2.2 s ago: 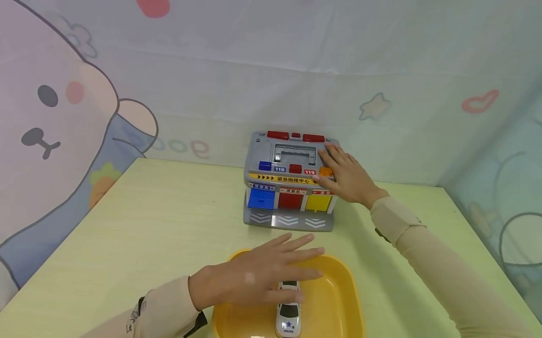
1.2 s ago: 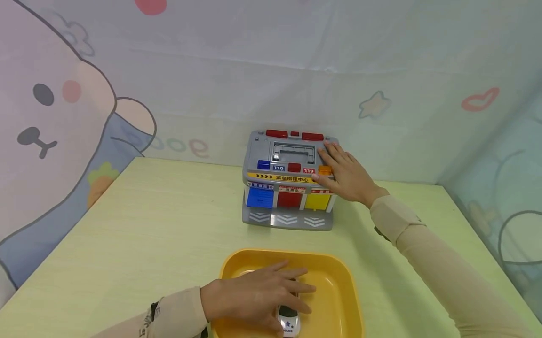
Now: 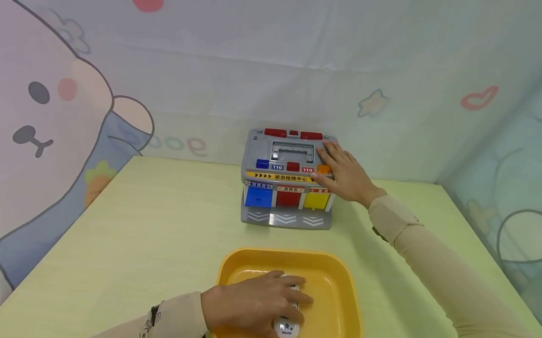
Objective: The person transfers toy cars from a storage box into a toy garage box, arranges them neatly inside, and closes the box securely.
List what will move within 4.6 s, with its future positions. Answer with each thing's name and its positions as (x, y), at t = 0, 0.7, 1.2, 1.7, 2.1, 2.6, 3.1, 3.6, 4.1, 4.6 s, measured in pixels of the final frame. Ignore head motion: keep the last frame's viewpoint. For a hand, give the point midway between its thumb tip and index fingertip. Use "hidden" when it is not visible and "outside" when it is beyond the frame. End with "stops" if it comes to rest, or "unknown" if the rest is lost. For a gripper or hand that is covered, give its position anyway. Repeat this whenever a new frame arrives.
white toy police car: (288, 307) (287, 307) (287, 304) (289, 300) (288, 283) (276, 261) (257, 239) (243, 226) (227, 221) (225, 223)
left hand: (298, 327) (296, 327) (297, 324) (300, 321) (297, 303) (283, 275) (264, 249) (252, 235) (239, 229) (236, 229)

